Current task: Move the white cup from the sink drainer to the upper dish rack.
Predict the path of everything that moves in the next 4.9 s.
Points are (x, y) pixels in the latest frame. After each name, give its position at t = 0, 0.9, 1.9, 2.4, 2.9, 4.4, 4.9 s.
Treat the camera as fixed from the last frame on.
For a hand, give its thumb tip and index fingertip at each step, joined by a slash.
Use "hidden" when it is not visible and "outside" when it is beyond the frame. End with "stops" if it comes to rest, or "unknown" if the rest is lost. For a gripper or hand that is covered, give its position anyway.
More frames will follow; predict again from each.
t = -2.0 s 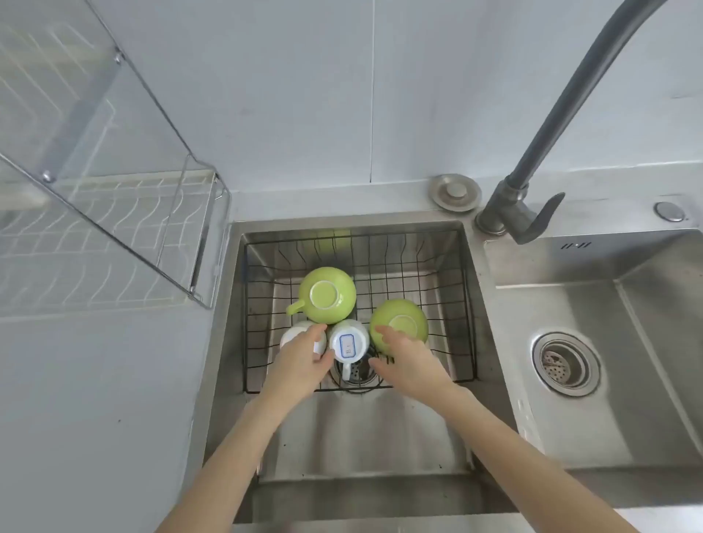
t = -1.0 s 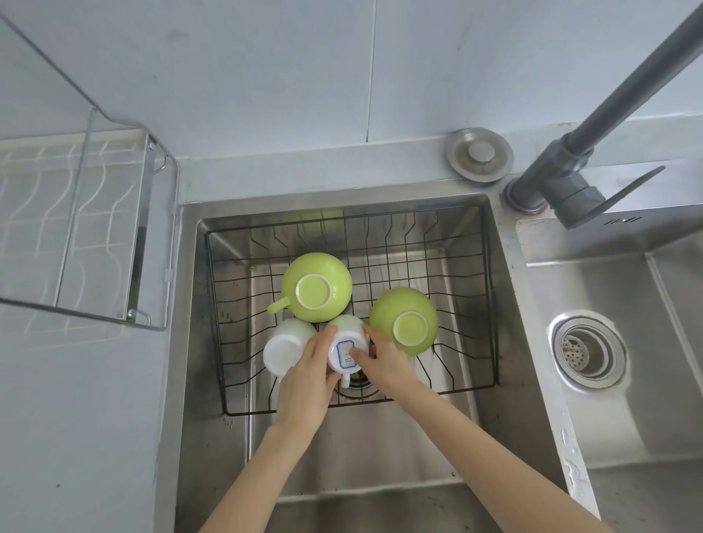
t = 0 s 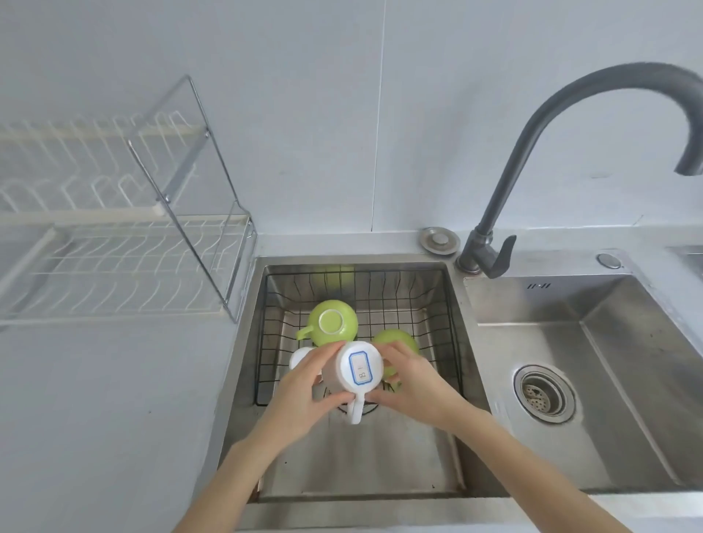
white mug with blue label: (355, 368) (180, 361) outside (127, 157) (136, 171) stops
left hand: (355, 393)/(353, 344) (153, 399)/(152, 329) outside (99, 154)/(114, 129) (108, 168)/(124, 144) (140, 160)/(131, 73) (273, 270)/(267, 214)
right hand: (362, 393)/(356, 344) (183, 384)/(186, 315) outside (104, 162)/(122, 113) (116, 177)/(132, 131) (222, 183)/(210, 88) (313, 288)/(309, 227)

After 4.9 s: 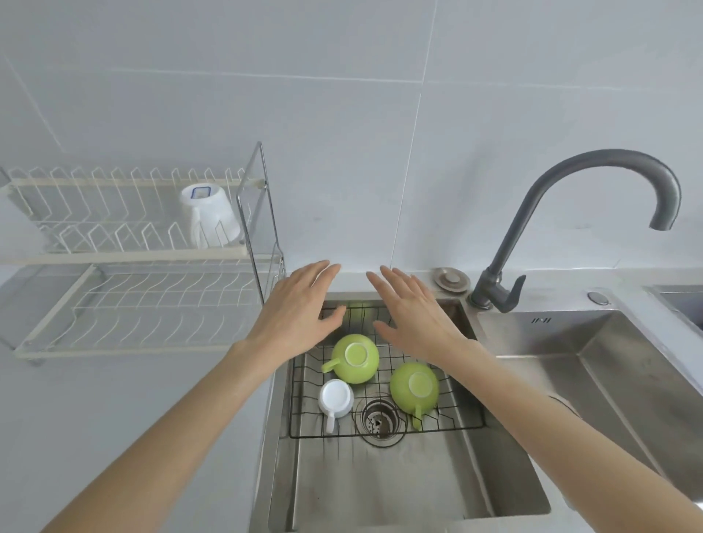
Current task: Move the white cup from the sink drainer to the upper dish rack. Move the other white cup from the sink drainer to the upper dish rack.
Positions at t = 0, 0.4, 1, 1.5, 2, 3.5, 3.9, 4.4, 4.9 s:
plain white mug: (336, 398) (336, 398) (338, 396) (338, 403) (345, 400) (273, 367) (174, 343) (93, 237) (74, 164)
left hand: (346, 303)/(339, 257) (339, 355)/(332, 323) (333, 405)/(332, 378) (331, 409)/(329, 376) (336, 406)/(345, 376) (261, 399)/(261, 338) (138, 383)/(135, 315) (32, 259)/(56, 191) (8, 165)/(58, 133)
right hand: (374, 319)/(369, 268) (370, 360)/(363, 316) (349, 399)/(349, 378) (343, 395)/(351, 387) (351, 391)/(357, 389) (266, 396)/(273, 331) (159, 377)/(175, 309) (63, 254)/(65, 179) (49, 169)/(62, 119)

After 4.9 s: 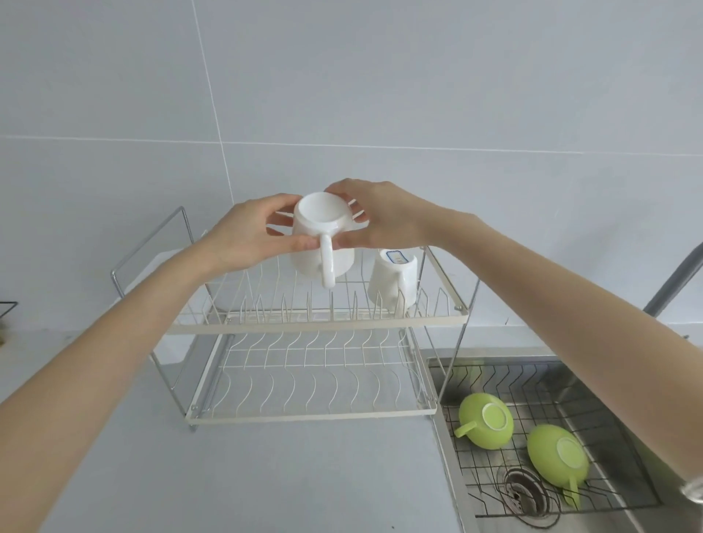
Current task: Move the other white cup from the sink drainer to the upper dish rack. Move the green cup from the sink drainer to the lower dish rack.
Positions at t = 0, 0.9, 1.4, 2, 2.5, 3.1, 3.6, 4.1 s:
plain white mug: (323, 234) (299, 280) stops
left hand: (325, 243)/(321, 206) (295, 284)/(298, 252) (295, 256)/(291, 221) (435, 261)/(421, 205) (588, 301)/(564, 247) (619, 377)/(589, 334) (604, 422)/(574, 388) (572, 446)/(544, 434)
right hand: (325, 242)/(323, 194) (298, 284)/(304, 252) (325, 269)/(319, 227) (475, 287)/(465, 228) (615, 321)/(597, 265) (639, 394)/(613, 349) (612, 431)/(596, 405) (581, 447)/(573, 430)

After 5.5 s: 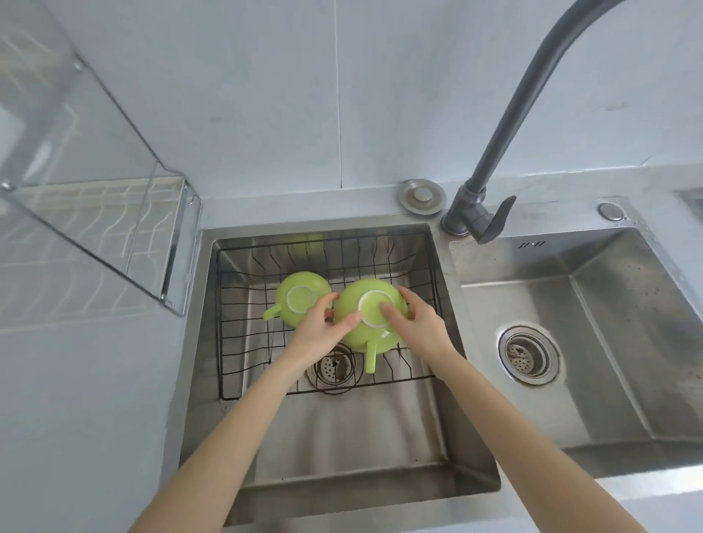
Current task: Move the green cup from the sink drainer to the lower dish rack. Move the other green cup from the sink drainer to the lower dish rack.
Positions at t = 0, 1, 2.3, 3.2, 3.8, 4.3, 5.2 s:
round green cup: (370, 314) (237, 347) (75, 276) (95, 267) stops
left hand: (361, 314)/(342, 291) (198, 401)/(177, 324) (50, 316)/(40, 259) (81, 301)/(66, 245) (39, 318)/(31, 258) (49, 390)/(50, 322) (268, 349)/(267, 299)
right hand: (380, 302)/(395, 284) (215, 410)/(243, 303) (45, 310)/(70, 237) (81, 295)/(94, 231) (71, 324)/(80, 258) (109, 389)/(120, 318) (296, 356)/(307, 303)

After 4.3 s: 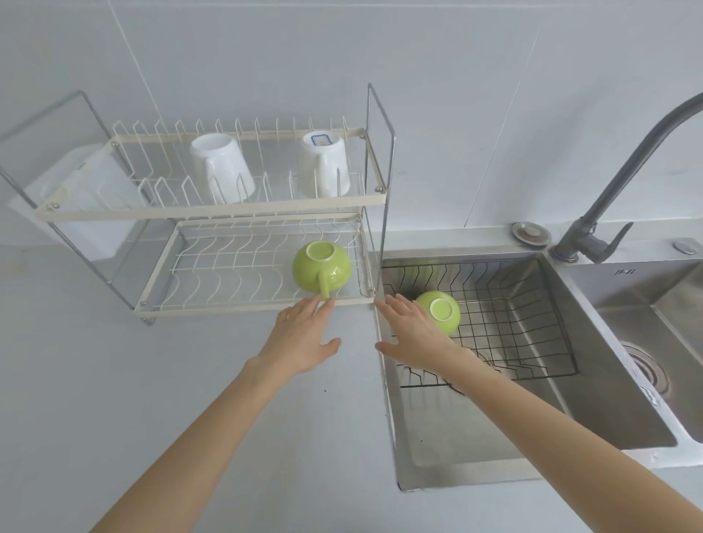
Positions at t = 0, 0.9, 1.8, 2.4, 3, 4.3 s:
round green cup: (437, 313) (437, 313) (439, 312) (446, 310) (472, 320) (285, 307)
left hand: (340, 334)/(332, 291) (462, 327)/(449, 293) (441, 306)/(423, 289) (448, 302)/(430, 288) (468, 339)/(451, 295) (276, 334)/(257, 284)
right hand: (375, 339)/(374, 292) (478, 336)/(474, 301) (449, 316)/(454, 316) (465, 310)/(464, 309) (498, 305)/(488, 300) (272, 315)/(310, 265)

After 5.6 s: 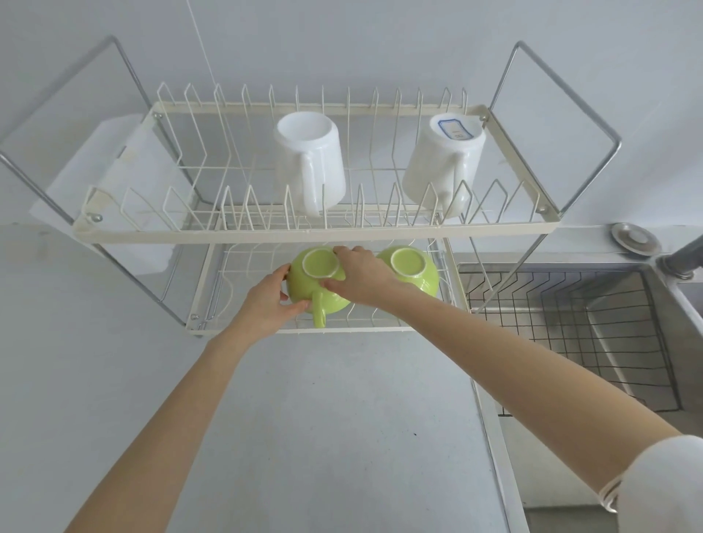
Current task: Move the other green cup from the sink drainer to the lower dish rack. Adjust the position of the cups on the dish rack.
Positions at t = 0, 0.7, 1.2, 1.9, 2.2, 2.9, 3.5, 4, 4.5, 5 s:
plain white mug: (309, 162) (309, 162) (309, 162) (309, 162) (309, 162) (309, 162) (309, 162) (309, 162) (310, 168) (345, 171)
round green cup: (408, 274) (398, 279) (410, 279) (415, 278) (415, 279) (420, 282) stops
round green cup: (321, 279) (329, 280) (348, 280) stops
left hand: (310, 301)/(295, 261) (337, 296)/(313, 249) (355, 294)/(330, 248) (357, 295)/(332, 246) (360, 294)/(333, 247) (378, 316)/(357, 259) (436, 312)/(425, 234) (379, 139)/(370, 72) (328, 142)/(311, 96) (370, 144)/(351, 107)
right hand: (320, 280)/(336, 251) (392, 299)/(408, 248) (406, 301)/(426, 244) (410, 301)/(431, 244) (410, 299)/(432, 242) (429, 324)/(431, 261) (500, 349)/(498, 255) (516, 160)/(510, 67) (443, 159)/(442, 93) (437, 158)/(437, 118)

